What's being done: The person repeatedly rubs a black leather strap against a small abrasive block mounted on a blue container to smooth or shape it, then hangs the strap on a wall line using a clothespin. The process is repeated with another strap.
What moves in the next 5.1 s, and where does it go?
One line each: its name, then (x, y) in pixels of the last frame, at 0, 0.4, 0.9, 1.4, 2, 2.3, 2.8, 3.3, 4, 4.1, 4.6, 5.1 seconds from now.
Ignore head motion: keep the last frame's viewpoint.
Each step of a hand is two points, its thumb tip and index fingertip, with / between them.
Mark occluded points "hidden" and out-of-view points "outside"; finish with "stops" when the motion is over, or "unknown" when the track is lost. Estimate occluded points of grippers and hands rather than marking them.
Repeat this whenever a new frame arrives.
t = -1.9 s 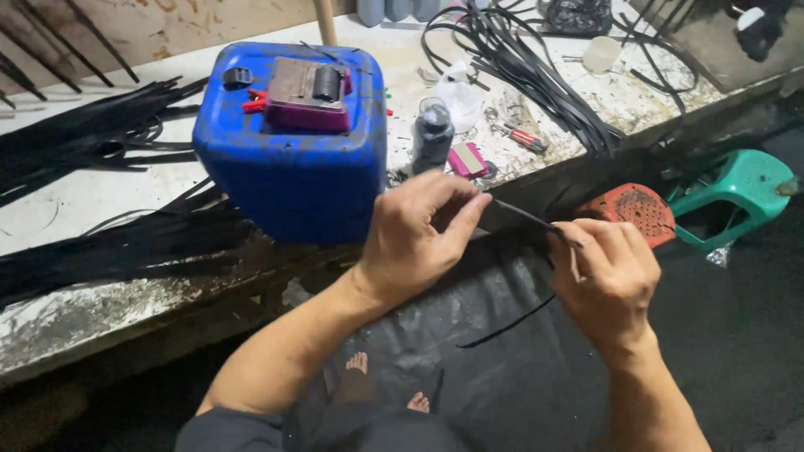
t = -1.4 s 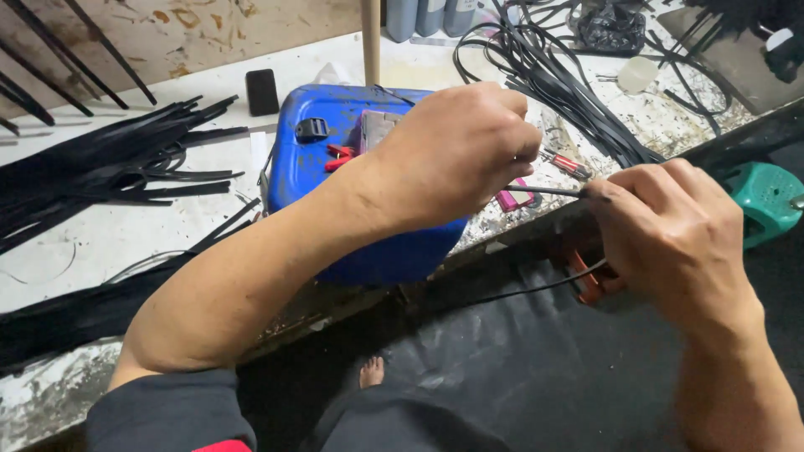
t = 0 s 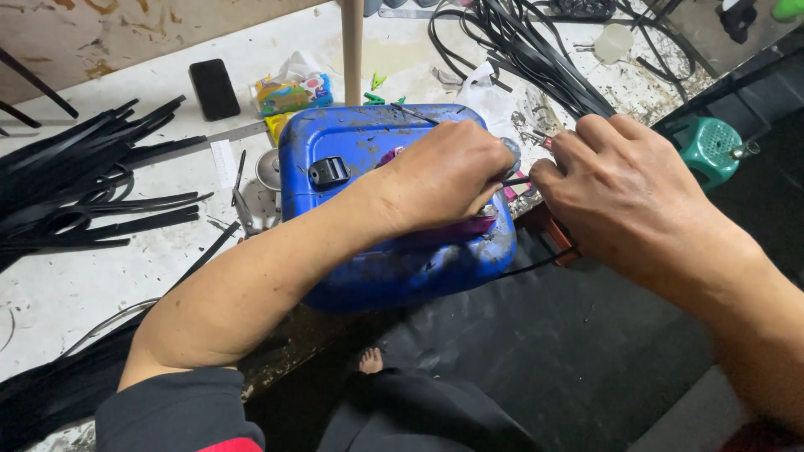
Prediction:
black leather strap: (538, 264) (544, 263) (554, 267) (674, 204) (714, 285) (683, 321) (703, 331) (691, 339) (689, 341) (688, 343) (680, 340) (686, 317)
left hand: (497, 175)/(478, 179) (493, 181)/(474, 185) (533, 187)/(515, 183) (648, 299)/(625, 294) (773, 324)/(763, 337) (729, 343)/(730, 351) (741, 347)/(741, 353) (720, 351)/(720, 364) (684, 352)/(686, 363) (690, 354)/(693, 362) (680, 348)/(684, 358) (676, 323)/(676, 328)
right hand: (566, 196)/(558, 181) (557, 192)/(557, 187) (606, 189)/(599, 192) (732, 215)/(748, 237) (693, 367)/(659, 363) (700, 345)/(684, 348) (738, 338)/(729, 352) (764, 338)/(757, 361) (774, 339)/(770, 366) (755, 340)/(750, 363) (774, 335)/(761, 360) (775, 309)/(764, 326)

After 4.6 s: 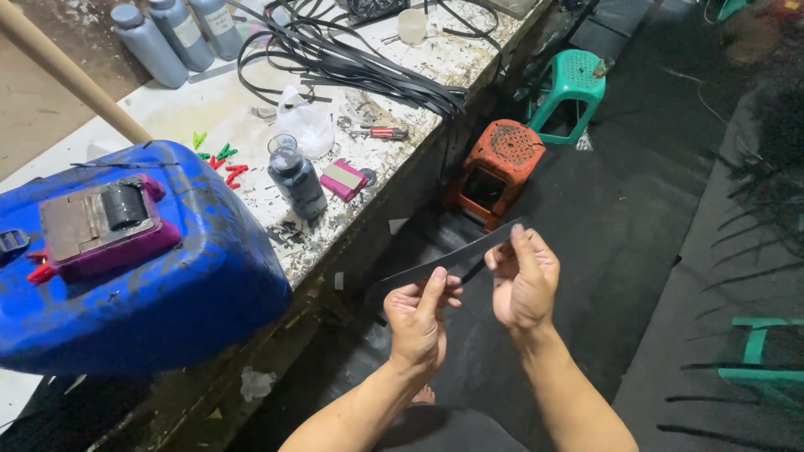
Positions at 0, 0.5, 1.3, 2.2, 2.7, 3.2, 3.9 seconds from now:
black leather strap: (442, 265) (457, 241) (549, 150) (583, 18) outside outside (601, 8)
left hand: (443, 272)/(454, 280) (451, 250)/(457, 254) (511, 184)/(515, 185) (559, 78)/(550, 74) outside outside outside
right hand: (516, 226)/(513, 253) (523, 202)/(521, 221) (597, 113)/(596, 129) (528, 80)/(537, 91) (506, 85)/(513, 97) (516, 97)/(530, 106) (526, 106)/(533, 107)

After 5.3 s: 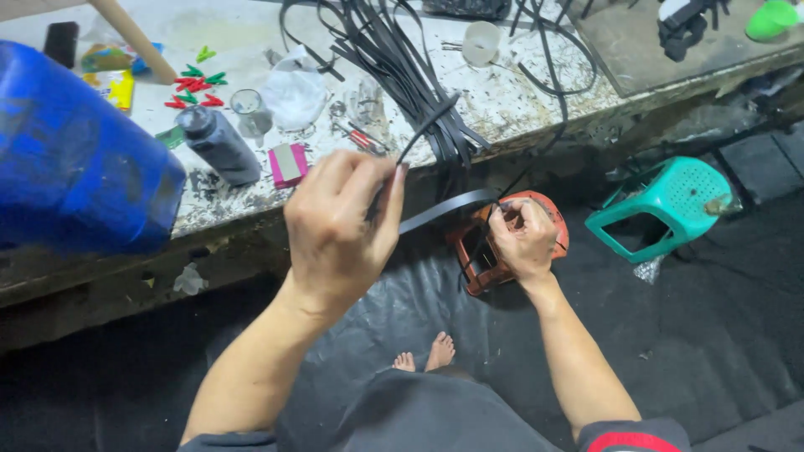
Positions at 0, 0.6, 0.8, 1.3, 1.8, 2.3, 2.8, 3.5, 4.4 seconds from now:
black leather strap: (446, 207) (309, 272) (294, 273) (214, 169) (233, 172) (226, 159) (216, 118) (334, 173) (380, 293)
green clothespin: (216, 79) (216, 79) (216, 79) (216, 79) (216, 79) (220, 82) (280, 44) (395, 224) (487, 225)
left hand: (396, 165)/(391, 170) (211, 275)/(210, 278) (200, 265)/(193, 269) (220, 181)/(224, 192) (238, 175)/(241, 187) (231, 155)/(243, 175) (229, 124)/(236, 138) (290, 133)/(294, 158) (275, 256)/(272, 279)
right hand: (502, 208)/(508, 214) (357, 264)/(366, 258) (340, 275)/(345, 271) (279, 120)/(285, 121) (234, 97)/(229, 86) (237, 99)/(240, 91) (311, 76)/(304, 73) (409, 232)/(385, 229) (498, 238)/(473, 222)

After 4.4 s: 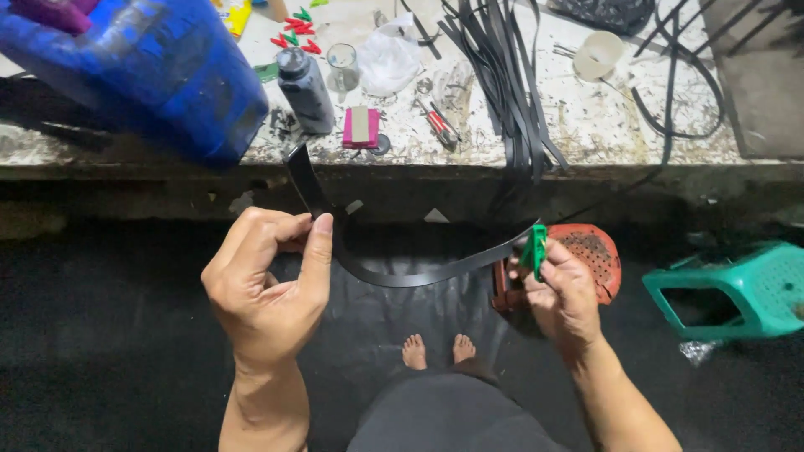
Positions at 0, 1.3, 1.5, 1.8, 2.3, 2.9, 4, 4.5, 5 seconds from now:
black leather strap: (408, 279) outside outside outside outside hidden hidden hidden hidden
green clothespin: (536, 250) outside outside outside outside hidden hidden hidden hidden
left hand: (325, 214)/(316, 234) outside outside outside outside unknown
right hand: (543, 266)/(524, 240) outside outside outside outside unknown

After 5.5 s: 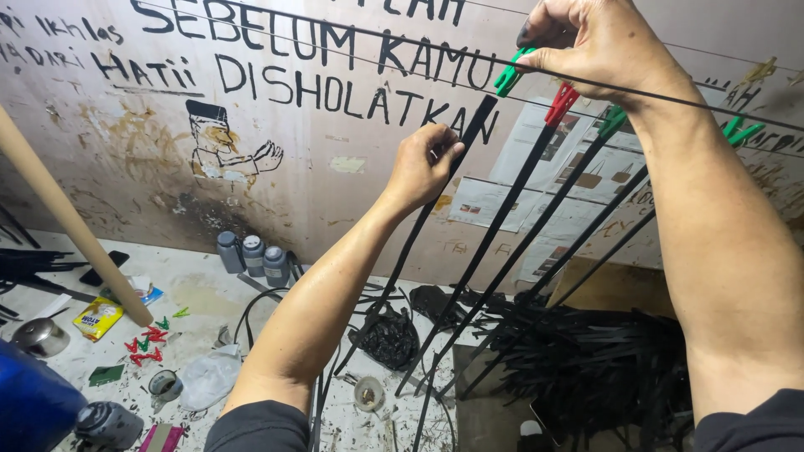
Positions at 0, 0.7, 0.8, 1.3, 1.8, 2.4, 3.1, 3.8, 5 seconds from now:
black leather strap: (408, 245) (424, 236) (426, 236) (431, 236) (427, 241) (430, 246) (427, 298) stops
green clothespin: (513, 73) (503, 76) (501, 77) (502, 80) (494, 90) (494, 87) hidden hidden hidden
left hand: (461, 146)/(454, 152) (466, 144)/(458, 151) (466, 143)/(456, 152) (469, 147)/(463, 154) (462, 155)/(458, 161) (457, 165)/(457, 159) (463, 272)/(465, 265) (495, 359)/(499, 350) (526, 361)/(528, 350)
right hand: (517, 63)/(526, 42) (508, 69)/(514, 46) (504, 70)/(512, 46) (503, 81)/(504, 55) (491, 90)/(494, 64) (508, 78)/(508, 43) (531, 250)/(539, 247) (547, 313)/(557, 315) (572, 308)/(583, 313)

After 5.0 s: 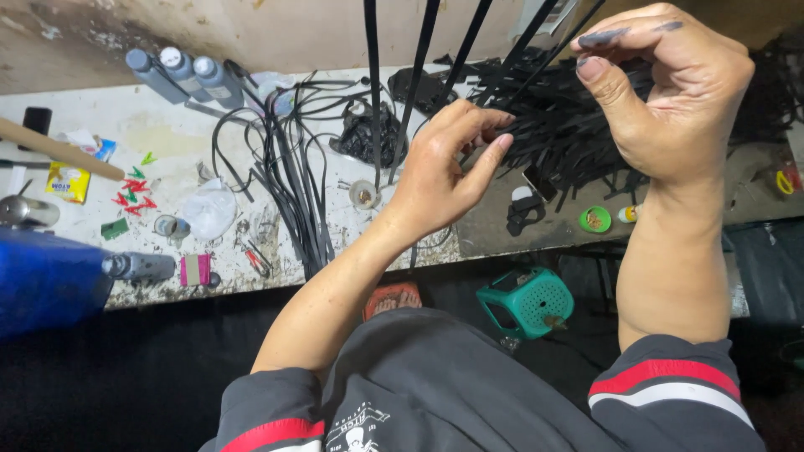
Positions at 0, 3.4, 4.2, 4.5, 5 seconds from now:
black leather strap: hidden (288, 10) outside outside (315, 13)
left hand: (507, 138)/(512, 122) outside outside outside outside

